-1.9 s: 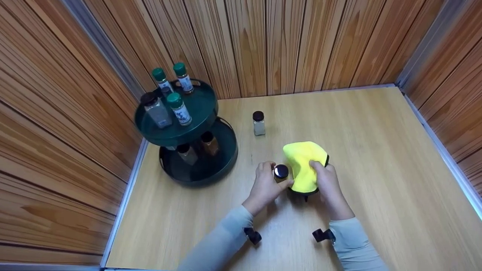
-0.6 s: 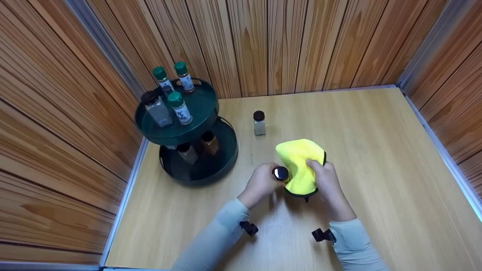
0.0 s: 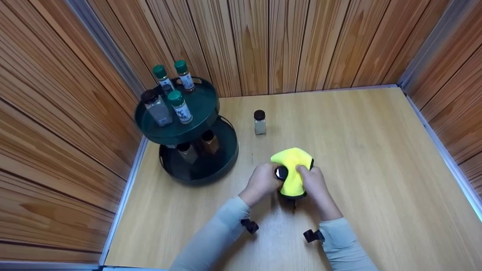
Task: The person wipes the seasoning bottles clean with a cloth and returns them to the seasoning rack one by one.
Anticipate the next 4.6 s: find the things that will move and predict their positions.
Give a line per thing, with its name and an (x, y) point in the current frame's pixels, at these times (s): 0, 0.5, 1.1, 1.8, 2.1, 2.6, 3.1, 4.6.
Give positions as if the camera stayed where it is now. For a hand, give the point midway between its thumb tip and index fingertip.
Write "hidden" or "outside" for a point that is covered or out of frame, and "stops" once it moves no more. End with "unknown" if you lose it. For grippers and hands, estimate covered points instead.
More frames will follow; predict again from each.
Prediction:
yellow cloth with black trim: (293, 169) (295, 166) (297, 167) (297, 168) (294, 170) (294, 167) (295, 168) (307, 166)
right hand: (301, 171) (302, 166) (305, 165) (305, 166) (303, 168) (303, 166) (304, 167) (317, 164)

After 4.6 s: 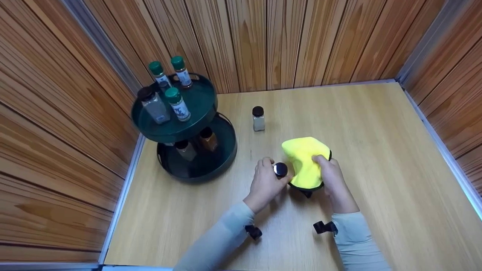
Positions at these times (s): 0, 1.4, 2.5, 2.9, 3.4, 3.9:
yellow cloth with black trim: (306, 162) (293, 164) (290, 168) (289, 169) (290, 170) (296, 165)
right hand: (316, 160) (299, 161) (297, 165) (297, 167) (298, 168) (303, 164)

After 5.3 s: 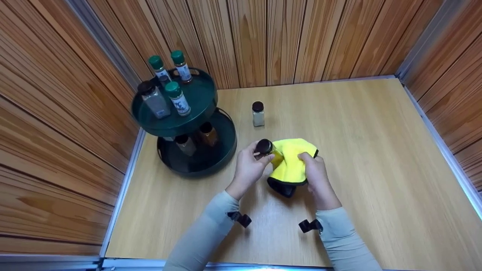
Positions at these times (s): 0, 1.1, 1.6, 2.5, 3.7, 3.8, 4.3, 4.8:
yellow cloth with black trim: (291, 162) (292, 162) (303, 153) (307, 154) stops
black-capped bottle of yellow spice: (270, 152) (274, 152) (270, 155) (250, 146) (208, 144) (205, 145) (195, 149) (193, 152)
left hand: (275, 150) (279, 151) (276, 155) (256, 144) (212, 140) (208, 140) (198, 146) (195, 149)
right hand: (302, 157) (304, 156) (315, 151) (318, 151) stops

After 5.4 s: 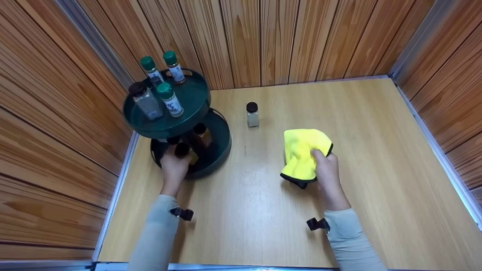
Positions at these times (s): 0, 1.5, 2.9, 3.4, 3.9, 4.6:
left hand: (189, 150) (206, 137) (247, 115) (250, 113) (253, 111) (255, 114)

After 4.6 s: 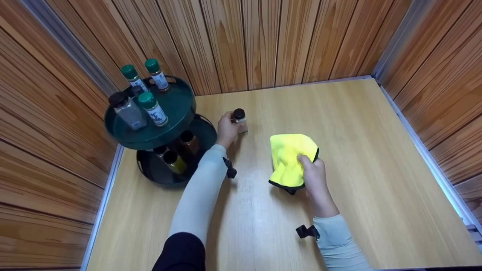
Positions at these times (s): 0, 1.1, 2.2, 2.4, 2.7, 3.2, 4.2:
yellow cloth with black trim: (291, 160) (294, 153) (281, 155) (274, 154) (262, 151) (259, 164) (264, 163)
black-capped bottle of pale seasoning: (240, 121) (254, 152) (262, 167) (261, 167) (257, 171) hidden hidden
left hand: (243, 119) (258, 150) (266, 168) (267, 168) (266, 168) (265, 166) (267, 171)
right hand: (301, 157) (303, 151) (286, 154) (279, 156) (267, 163) (267, 174) (277, 174)

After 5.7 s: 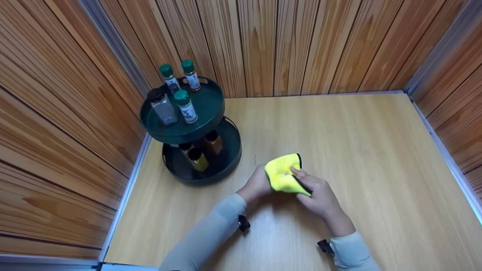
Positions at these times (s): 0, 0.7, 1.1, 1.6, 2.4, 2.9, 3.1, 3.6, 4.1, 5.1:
yellow cloth with black trim: (284, 173) (298, 171) (298, 177) (302, 168) (300, 175) (302, 172) (300, 175) (312, 172) (312, 169) (301, 167)
right hand: (298, 183) (304, 176) (305, 179) (310, 170) (309, 174) (309, 173) (308, 175) (321, 172) (321, 169) (309, 168)

